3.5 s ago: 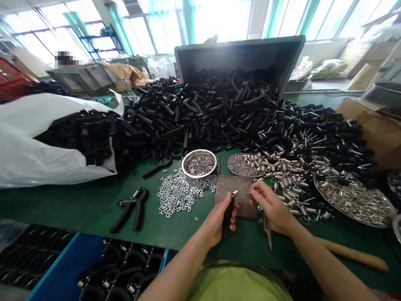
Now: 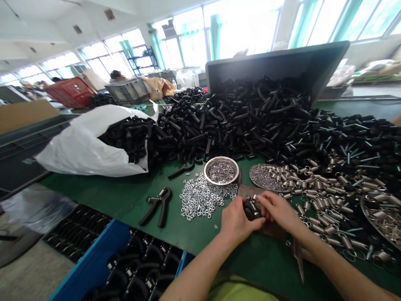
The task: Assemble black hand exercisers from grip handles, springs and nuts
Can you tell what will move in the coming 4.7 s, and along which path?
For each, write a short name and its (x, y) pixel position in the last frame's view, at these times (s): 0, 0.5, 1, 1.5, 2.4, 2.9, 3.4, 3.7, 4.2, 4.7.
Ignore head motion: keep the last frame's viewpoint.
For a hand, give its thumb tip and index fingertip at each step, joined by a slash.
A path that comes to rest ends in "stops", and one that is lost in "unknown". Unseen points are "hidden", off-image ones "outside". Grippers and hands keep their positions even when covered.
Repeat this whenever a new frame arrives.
black grip handle with spring: (249, 209) (253, 218) (255, 214) (253, 217) (249, 204) (245, 213) (249, 216) (249, 218) (255, 216) (254, 213)
wooden-handled hammer: (351, 272) (351, 272) (351, 272) (351, 272) (351, 272) (351, 272) (351, 272) (351, 272) (351, 272) (380, 284)
black adjusting knob screw: (254, 208) (256, 213) (258, 217) (258, 220) (251, 205) (248, 197) (247, 197) (250, 201) (259, 216) (258, 216)
left hand: (263, 221)/(250, 204) (265, 231)/(255, 203) (264, 231)/(254, 209) (264, 231)/(253, 211) (261, 207)/(250, 197) (243, 192)/(247, 200) (241, 190)/(253, 201) (247, 195)/(255, 203) (263, 230)/(259, 206) (263, 229)/(254, 208)
right hand: (255, 196)/(256, 203) (218, 173)/(220, 171) (257, 192)/(252, 193) (259, 212)/(253, 211) (267, 181)/(265, 182) (269, 178)/(270, 179) (262, 202)/(262, 203) (261, 205)/(259, 200) (276, 214)/(268, 211) (326, 257)/(318, 245)

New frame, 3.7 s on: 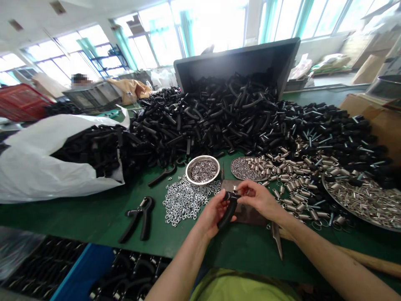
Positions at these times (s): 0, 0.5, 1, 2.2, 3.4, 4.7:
black grip handle with spring: (228, 212) (236, 208) (235, 206) (229, 198) (249, 243) (247, 246)
wooden-handled hammer: (335, 250) (335, 250) (333, 246) (312, 233) (323, 237) (323, 237)
black adjusting knob screw: (228, 196) (239, 208) (239, 208) (239, 201) (263, 218) hidden
left hand: (224, 190)/(233, 196) (244, 220)/(239, 198) (244, 220)/(235, 201) (247, 209)/(231, 196) (245, 225)/(235, 209) (247, 237)/(231, 200)
right hand: (238, 197)/(236, 193) (253, 203)/(248, 201) (296, 232)/(290, 223) (272, 222)/(269, 204) (250, 209)/(244, 210) (234, 212)/(239, 216)

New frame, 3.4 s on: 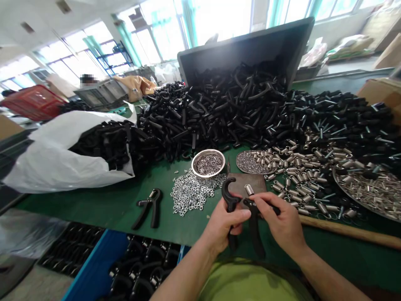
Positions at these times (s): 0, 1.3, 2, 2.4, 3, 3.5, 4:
black grip handle with spring: (255, 232) (253, 235) (251, 214) stops
black adjusting knob screw: (269, 208) hidden hidden hidden (255, 199) stops
left hand: (251, 214)/(241, 200) (253, 226)/(237, 192) (209, 169)/(209, 169) (206, 162)/(207, 161) (208, 164)/(209, 168) (240, 191)/(238, 195) (245, 197)/(243, 198)
right hand: (256, 199)/(250, 201) (240, 203)/(244, 207) (214, 168)/(216, 166) (209, 168)/(209, 163) (224, 162)/(223, 163) (242, 181)/(238, 178) (258, 194)/(256, 190)

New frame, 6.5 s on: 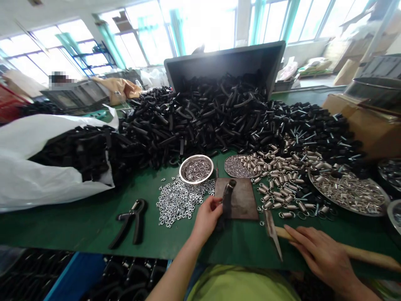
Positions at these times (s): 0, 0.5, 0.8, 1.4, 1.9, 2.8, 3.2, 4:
black grip handle with spring: (227, 201) (223, 207) (222, 209) (222, 209) (222, 209) (221, 210) (222, 211) (224, 205)
black hooked grip handle: (224, 209) (239, 207) stops
wooden-handled hammer: (326, 247) (325, 238) (325, 238) (325, 238) (325, 238) (326, 240) (292, 192) (278, 205)
black adjusting knob screw: (232, 184) (221, 192) (220, 193) (219, 195) hidden hidden hidden hidden
left hand: (226, 205)/(224, 203) (243, 221)/(242, 206) (229, 175)/(231, 172) (233, 166)/(233, 166) (222, 187)/(219, 187) (233, 198)/(233, 196) (234, 198)/(233, 196) (228, 207)/(223, 198)
right hand: (296, 241)/(285, 225) (252, 178)/(247, 177) (241, 167)/(240, 169) (242, 180)/(240, 181) (236, 185)/(235, 186) (302, 238)/(298, 232) (277, 186)/(269, 171) (264, 193)/(255, 181)

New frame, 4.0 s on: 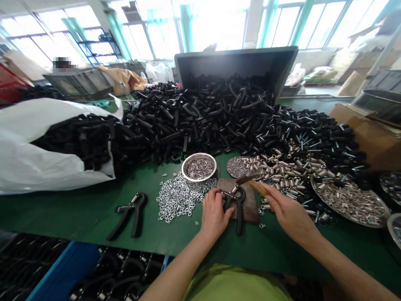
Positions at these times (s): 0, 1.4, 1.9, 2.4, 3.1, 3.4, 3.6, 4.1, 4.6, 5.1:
black grip handle with spring: (226, 205) (118, 215) (118, 219) stops
black hooked grip handle: (240, 211) (135, 212) stops
wooden-handled hammer: (282, 209) hidden (316, 237) stops
black grip handle: hidden hidden (217, 146) (227, 141) (200, 201) (203, 204) (207, 208) (211, 210) (222, 212) (233, 219)
steel coil spring: hidden hidden hidden (278, 189) (262, 193) (250, 203) (246, 204) (238, 207) (243, 199) (243, 202)
left hand: (230, 207)/(225, 198) (126, 205)/(121, 205) (222, 151)/(220, 149) (220, 140)/(217, 139) (199, 200)/(199, 199) (195, 203)/(199, 201) (200, 205)/(205, 200) (232, 210)/(231, 205) (237, 210)/(234, 212) (248, 212)/(243, 214)

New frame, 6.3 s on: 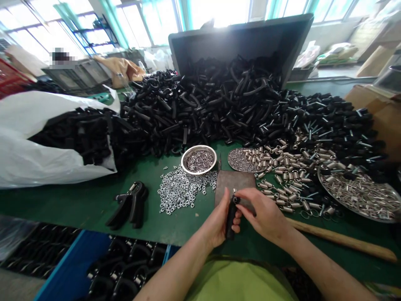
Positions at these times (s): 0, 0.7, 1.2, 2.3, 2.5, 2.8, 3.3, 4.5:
black grip handle: (231, 218) (225, 214) (221, 208) (219, 206) (218, 205) (218, 205) (220, 192) (229, 199)
steel coil spring: (235, 192) (228, 191) (223, 186) (215, 182) (213, 182) (213, 182) (227, 178) (236, 191)
black adjusting knob screw: hidden hidden (313, 142) (228, 195) (228, 195) (228, 197) (229, 193) (232, 200)
left hand: (227, 189)/(241, 208) (225, 190)/(236, 204) (220, 187)/(222, 198) unknown
right hand: (244, 205)/(237, 195) (295, 154)/(292, 152) (308, 145)/(307, 141) (230, 199)/(226, 186) (233, 196)/(227, 189) (231, 197)/(226, 189) (232, 189)/(231, 199) (233, 182)/(229, 184)

